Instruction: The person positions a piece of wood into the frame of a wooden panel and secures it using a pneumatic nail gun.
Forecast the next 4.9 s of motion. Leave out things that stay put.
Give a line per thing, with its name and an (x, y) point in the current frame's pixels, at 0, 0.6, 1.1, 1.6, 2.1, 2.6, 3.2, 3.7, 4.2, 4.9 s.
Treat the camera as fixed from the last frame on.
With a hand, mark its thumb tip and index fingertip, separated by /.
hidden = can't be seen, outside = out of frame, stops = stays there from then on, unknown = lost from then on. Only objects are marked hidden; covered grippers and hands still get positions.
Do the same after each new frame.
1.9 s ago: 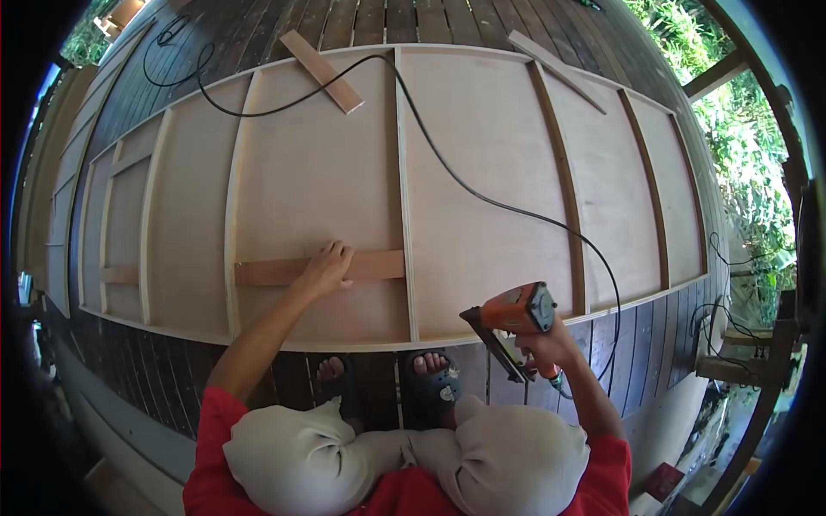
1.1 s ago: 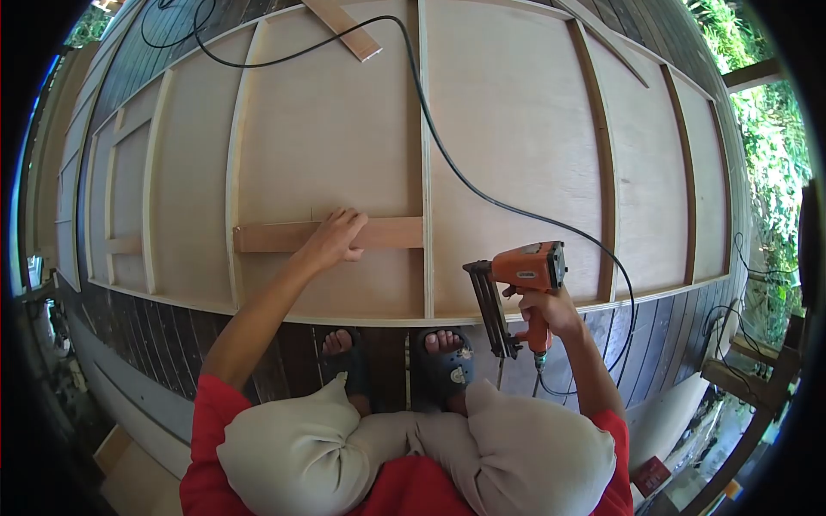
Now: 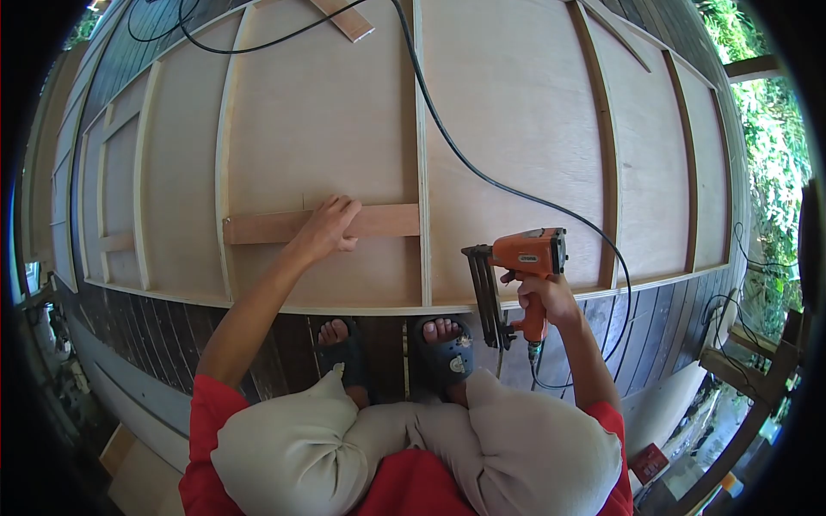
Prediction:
orange pneumatic nail gun: (519, 266) (513, 264) (508, 251) (507, 244) (501, 230) (500, 226) (499, 225) (495, 221) stops
left hand: (349, 239)/(354, 211) (350, 238)/(354, 210) (364, 238)/(366, 203) (412, 238)/(411, 202) stops
right hand: (525, 289)/(516, 273) (521, 285)/(510, 271) (516, 271)/(502, 255) (516, 260)/(498, 244) (511, 245)/(493, 231) (511, 240)/(491, 227) (509, 238)/(492, 226) (505, 233)/(487, 220) stops

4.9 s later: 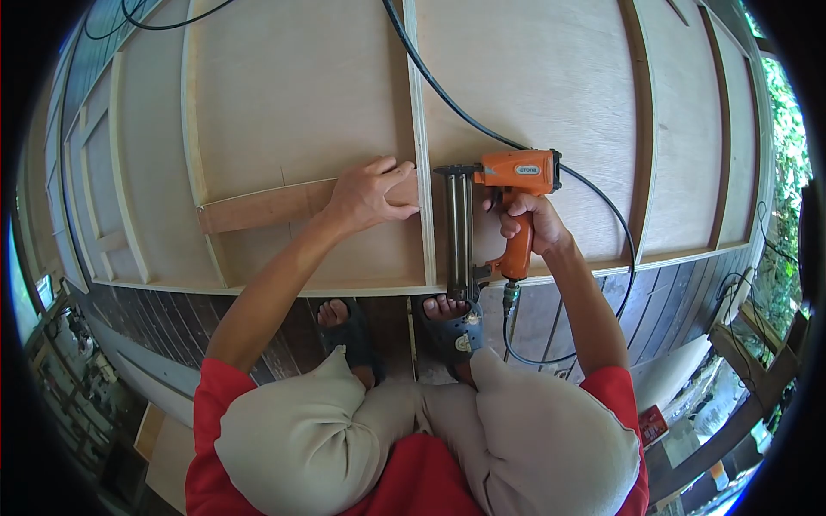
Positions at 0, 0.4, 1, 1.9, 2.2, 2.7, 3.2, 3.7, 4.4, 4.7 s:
orange pneumatic nail gun: (505, 190) (506, 191) (506, 191) (505, 192) (505, 192) (504, 192) (504, 194) (504, 195) (506, 219) (506, 219)

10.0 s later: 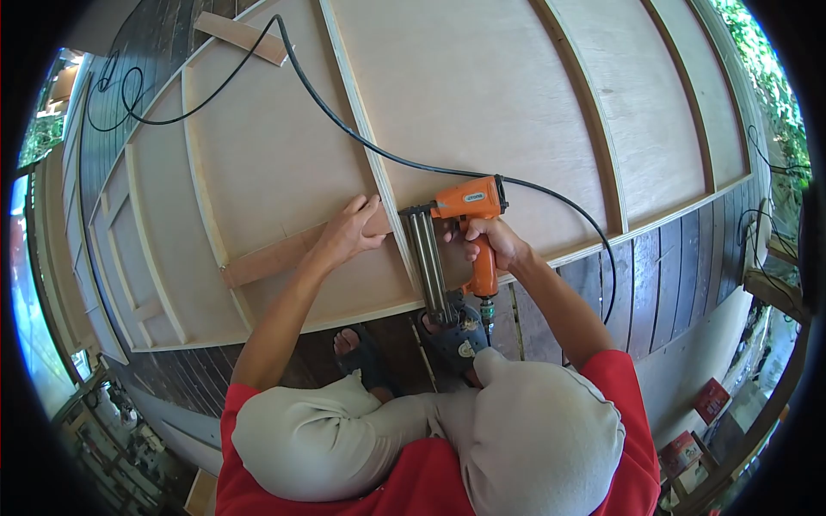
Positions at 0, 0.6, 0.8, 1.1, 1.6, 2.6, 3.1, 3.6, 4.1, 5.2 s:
orange pneumatic nail gun: (461, 219) (463, 218) (463, 212) (465, 213) (479, 217) (529, 230) (767, 261) (765, 247) (772, 257) (769, 249)
reddish wooden plank: (305, 246) (309, 245) (310, 244) (308, 246) (301, 245) (306, 275) stops
black air hose: (400, 160) (400, 160) (400, 160) (400, 160) (400, 160) (350, 171) (362, 119) stops
left hand: (379, 238)/(375, 198) (381, 240)/(374, 194) (380, 241)/(373, 192) (360, 244)/(357, 205) (342, 244)/(342, 204) (381, 199)/(377, 202) (392, 188)/(389, 185) (387, 198)/(386, 192) (396, 188)/(391, 188) (393, 197)/(386, 197)
right hand: (471, 235)/(449, 225) (471, 235)/(449, 222) (471, 228)/(452, 217) (476, 229)/(452, 215) (492, 237)/(467, 222) (538, 258)/(520, 224) (741, 255)/(747, 248) (747, 251)/(755, 233) (752, 260)/(760, 247) (744, 257)/(755, 240)

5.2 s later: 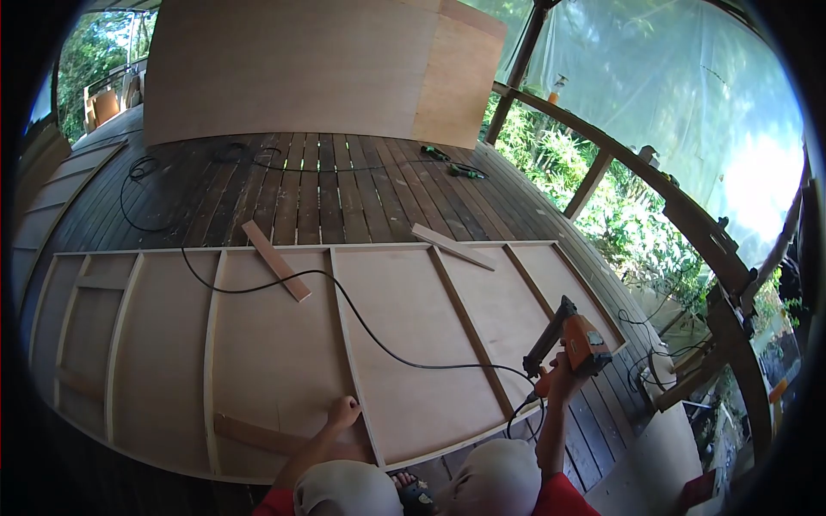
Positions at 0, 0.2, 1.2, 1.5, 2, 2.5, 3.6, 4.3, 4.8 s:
orange pneumatic nail gun: (574, 343) (566, 340) (544, 311) (529, 327) (455, 370) (444, 374) (285, 369) (325, 370) (403, 348)
black air hose: (378, 342) (378, 342) (378, 342) (356, 322) (284, 327) (299, 335) (304, 304) (288, 294) (305, 329)
left hand: (361, 407)/(355, 407) (358, 406)/(353, 407) (373, 397)/(370, 396) (415, 392)/(413, 377) (396, 417)/(382, 398) (355, 442)/(344, 441) (271, 394)/(278, 389) (294, 377)/(296, 377) (358, 409)/(362, 409)
right hand: (561, 355)/(566, 347) (551, 352)/(556, 344) (531, 315)/(535, 310) (522, 336)/(529, 323) (452, 377)/(447, 361) (449, 379)/(443, 363) (299, 382)/(293, 372) (335, 364)/(318, 358) (407, 353)/(403, 336)

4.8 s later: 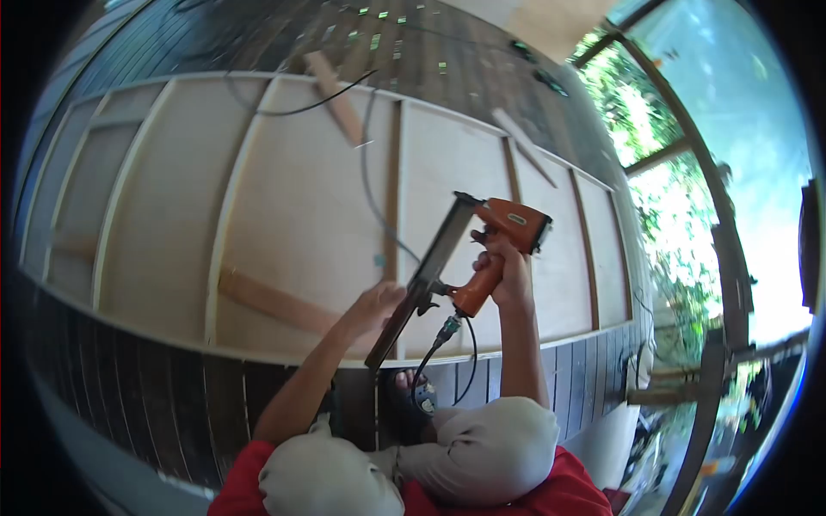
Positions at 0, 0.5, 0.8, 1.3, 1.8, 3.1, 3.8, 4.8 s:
orange pneumatic nail gun: (490, 239) (657, 388) (635, 395) (581, 327) (529, 312) (451, 305) (463, 309) (514, 269)
black air hose: (366, 181) (464, 245) (471, 265) (477, 260) (464, 220) (432, 226) (430, 215) (434, 178)
left hand: (406, 292)/(403, 291) (490, 391)/(489, 380) (480, 396)/(480, 391) (464, 384)/(463, 382) (373, 302)/(372, 307) (350, 285)/(353, 291) (372, 300)/(367, 289) (449, 276)/(442, 278)
right hand: (495, 247)/(493, 225) (655, 379)/(655, 380) (635, 393)/(634, 391) (571, 324)/(577, 322) (527, 323)/(528, 322) (449, 319)/(452, 310) (459, 325)/(462, 313) (503, 294)/(504, 272)

